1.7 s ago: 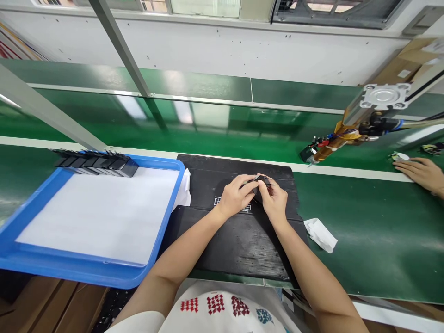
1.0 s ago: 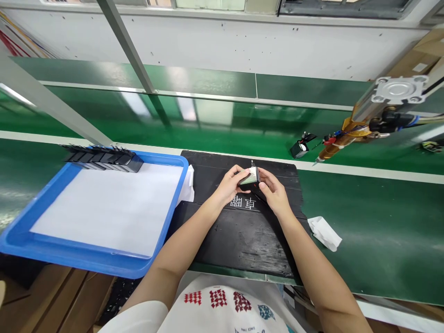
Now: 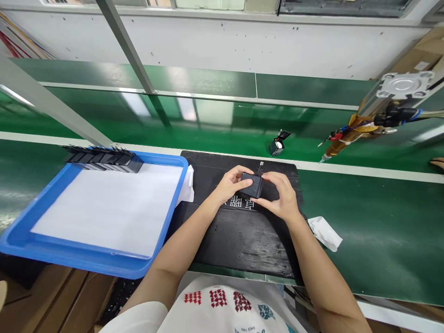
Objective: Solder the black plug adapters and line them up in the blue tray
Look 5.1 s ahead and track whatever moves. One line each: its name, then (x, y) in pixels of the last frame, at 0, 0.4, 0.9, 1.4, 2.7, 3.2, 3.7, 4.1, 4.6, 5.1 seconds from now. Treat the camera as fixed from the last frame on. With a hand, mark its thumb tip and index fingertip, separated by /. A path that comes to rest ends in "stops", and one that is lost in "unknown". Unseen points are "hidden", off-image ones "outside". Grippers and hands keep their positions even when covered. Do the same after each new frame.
black plug adapter: (253, 184) (251, 182) (252, 182) (255, 185) (263, 183) (265, 183) (256, 164) (150, 162) (134, 161) (143, 161)
black plug adapter: (278, 145) (278, 145) (278, 145) (278, 145) (278, 145) (278, 145) (278, 145) (278, 145) (278, 145) (173, 134)
left hand: (255, 181)/(251, 174) (253, 178)/(249, 172) (253, 184)/(251, 166) (254, 184)/(255, 168) (252, 181)/(261, 178) (258, 187)/(266, 186) (246, 171)/(258, 169) (153, 170)/(147, 171) (120, 152)/(115, 167) (145, 166)/(143, 170)
right hand: (251, 197)/(259, 177) (252, 195)/(260, 172) (265, 188)/(259, 174) (272, 181)/(267, 166) (264, 180)/(268, 178) (265, 179)/(267, 172) (251, 159)/(257, 152) (199, 146)/(204, 145) (180, 147)/(187, 127) (175, 143)/(180, 131)

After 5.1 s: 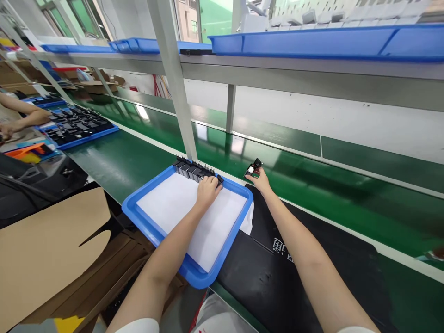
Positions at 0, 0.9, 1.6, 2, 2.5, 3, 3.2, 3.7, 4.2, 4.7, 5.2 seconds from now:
black plug adapter: (253, 170) (297, 212) (284, 218) (297, 230) (304, 234) (305, 235) (304, 235) (308, 235) (293, 223) (281, 216) (281, 218)
gold and silver pneumatic soldering tool: outside outside (436, 215) (440, 234) outside outside (438, 237) (443, 242) (440, 241) (435, 223) (432, 219)
left hand: (218, 185)/(216, 188) (352, 248)/(338, 225) (306, 231)/(301, 214) (311, 239)/(309, 224) (318, 245)/(314, 227) (317, 245)/(312, 228) (315, 245)/(313, 230) (323, 249)/(316, 230) (303, 234)/(300, 220) (300, 223)/(297, 215) (299, 225)/(302, 212)
right hand: (244, 175)/(250, 166) (358, 259)/(370, 240) (367, 219)/(380, 215) (359, 236)/(355, 219) (339, 226)/(353, 220) (337, 230)/(352, 221) (325, 230)/(346, 220) (325, 229)/(338, 223) (337, 234)/(344, 229) (346, 226)/(353, 225) (352, 226)/(353, 226)

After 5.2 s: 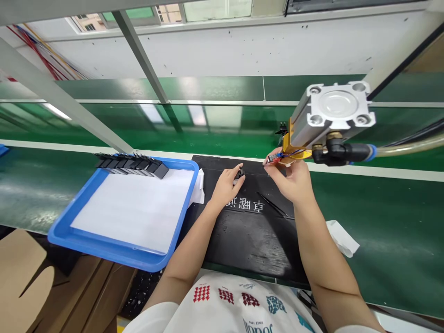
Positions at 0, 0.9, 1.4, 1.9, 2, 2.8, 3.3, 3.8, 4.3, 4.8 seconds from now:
black plug adapter: (239, 175) (240, 177) (240, 178) (237, 177) (236, 177) (168, 168) (165, 169) stops
black plug adapter: (282, 131) (282, 131) (282, 131) (282, 131) (282, 131) (282, 131) (282, 131) (208, 129) (247, 156) (249, 174)
gold and silver pneumatic soldering tool: (305, 132) (300, 135) (294, 134) (292, 134) (291, 134) (301, 136) (301, 136) (300, 134) (298, 136) (306, 131)
left hand: (241, 177)/(243, 164) (242, 179)/(238, 169) (243, 176)/(240, 173) (244, 177)/(235, 171) (238, 167)/(234, 171) (176, 169)/(172, 162) (175, 161)/(157, 146) (209, 140)/(198, 128) (236, 163)/(234, 154) (245, 180)/(243, 168)
right hand: (264, 163)/(267, 162) (270, 161)/(270, 164) (271, 162)/(272, 166) (273, 160)/(270, 161) (273, 159)/(270, 162) (276, 155)/(282, 166) (276, 156)/(280, 162) stops

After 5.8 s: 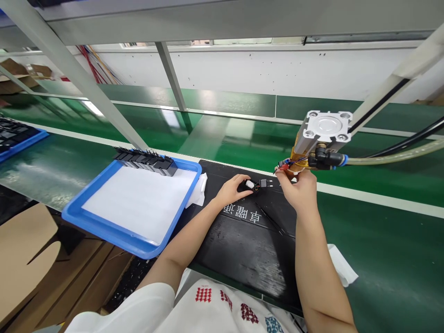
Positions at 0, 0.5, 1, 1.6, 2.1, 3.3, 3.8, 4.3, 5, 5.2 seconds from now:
black plug adapter: (252, 185) (252, 185) (249, 191) (251, 187) (252, 188) (249, 187) (243, 184) stops
gold and silver pneumatic soldering tool: (307, 148) (307, 148) (308, 149) (302, 161) (305, 158) (291, 156) (287, 159) (297, 158) stops
left hand: (251, 191)/(251, 180) (250, 191)/(250, 175) (251, 203)/(257, 180) (258, 196)/(257, 185) (259, 196)/(259, 184) (260, 197)/(256, 182) (251, 192)/(249, 180) (251, 188)/(251, 182) (246, 189)/(253, 182) (245, 188)/(253, 173)
right hand: (277, 169)/(277, 174) (278, 169)/(278, 175) (277, 169)/(280, 173) (247, 180)/(259, 169) (251, 175)/(262, 166) (235, 177)/(242, 169) (239, 181)/(246, 169) (250, 178)/(255, 172) stops

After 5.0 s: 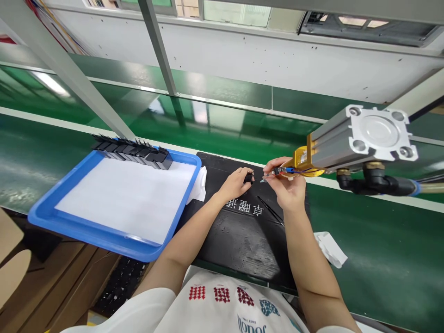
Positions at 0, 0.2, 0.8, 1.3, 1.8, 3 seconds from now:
black plug adapter: (248, 178) (247, 177) (245, 181) (246, 181) (245, 183) (176, 156)
gold and silver pneumatic soldering tool: (319, 153) (315, 153) (310, 150) (303, 149) (304, 148) (313, 147)
left hand: (248, 183)/(255, 176) (246, 182)/(254, 167) (250, 185)/(249, 179) (250, 183)/(250, 175) (247, 187)/(246, 176) (180, 158)/(180, 149)
right hand: (266, 174)/(270, 167) (266, 173)/(270, 167) (270, 171)/(270, 169) (271, 170)/(269, 165) (273, 169)/(273, 166) (276, 168)/(280, 160)

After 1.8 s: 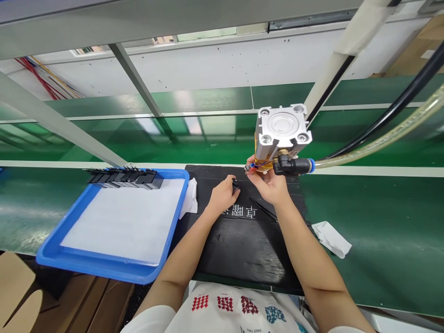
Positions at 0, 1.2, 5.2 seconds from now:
black plug adapter: (234, 187) (164, 174) (160, 181)
gold and silver pneumatic soldering tool: (271, 145) (278, 143) (283, 140)
left hand: (237, 190)/(235, 180) (168, 176)/(167, 167) (126, 184)/(126, 184)
right hand: (247, 171)/(248, 168) (250, 169)/(254, 161) (252, 167)/(258, 159)

